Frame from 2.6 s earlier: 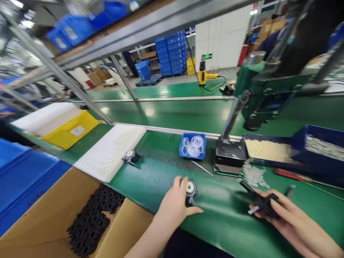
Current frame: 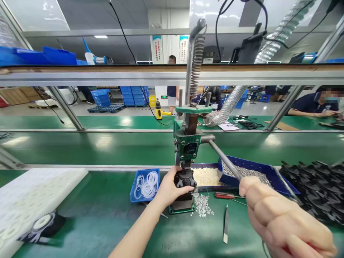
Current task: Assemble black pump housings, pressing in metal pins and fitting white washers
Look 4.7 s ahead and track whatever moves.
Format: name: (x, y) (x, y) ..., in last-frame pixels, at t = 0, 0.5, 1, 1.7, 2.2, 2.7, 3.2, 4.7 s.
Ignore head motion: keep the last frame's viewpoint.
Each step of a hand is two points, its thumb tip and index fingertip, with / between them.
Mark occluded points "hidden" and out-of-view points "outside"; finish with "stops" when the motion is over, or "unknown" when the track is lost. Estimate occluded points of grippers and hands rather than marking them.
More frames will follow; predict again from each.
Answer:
black round pump cover with nozzle: (185, 176) (185, 175) (202, 245) (198, 235) (199, 237) stops
black pump housing with white rotor: (184, 184) (186, 185) outside (200, 252) (200, 253) (202, 255) stops
press lever with red knob: hidden (277, 171) (214, 108) stops
pinch of small metal pins: hidden hidden hidden hidden (239, 162) (206, 212) (202, 218) hidden
left hand: (192, 187)/(183, 171) (191, 189)/(182, 172) outside/(200, 239) (198, 251)/(197, 230) (199, 255)/(198, 231) (206, 222)/(204, 211) (199, 220)/(200, 221) (188, 238)/(192, 239)

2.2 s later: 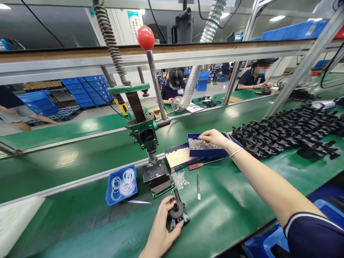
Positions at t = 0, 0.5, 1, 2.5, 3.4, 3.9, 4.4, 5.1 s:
pinch of small metal pins: (199, 138) (173, 187) (171, 193) hidden hidden hidden hidden hidden
left hand: (178, 222)/(175, 204) (175, 195)/(172, 187) (169, 196)/(170, 196) (166, 214)/(169, 212) (161, 207)/(166, 205) (171, 198)/(172, 197) (168, 207)/(177, 201) (181, 225)/(175, 201)
right hand: (197, 138)/(201, 141) (176, 187)/(175, 193) (174, 193)/(173, 202) (185, 201)/(187, 202) (189, 208)/(180, 201) (192, 215)/(184, 208) (193, 217)/(184, 209) (201, 146)/(202, 146)

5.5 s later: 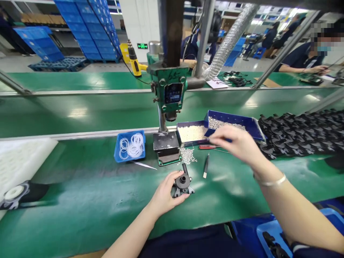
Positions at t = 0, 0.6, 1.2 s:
right hand: (212, 141)/(210, 141) (189, 193)/(184, 190) (192, 196)/(182, 191)

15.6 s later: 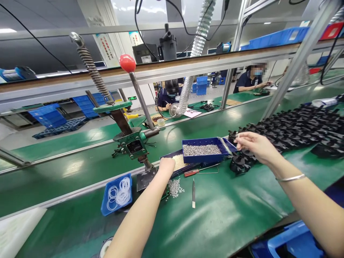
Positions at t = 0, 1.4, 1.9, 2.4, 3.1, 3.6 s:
small white plastic pin: (237, 136) (159, 242) (162, 247) (166, 243) (160, 244) (160, 243)
right hand: (235, 139)/(236, 139) (162, 247)/(165, 250) (166, 252)/(166, 254) (171, 248)/(172, 252) (166, 248)/(166, 253) (164, 249)/(166, 255)

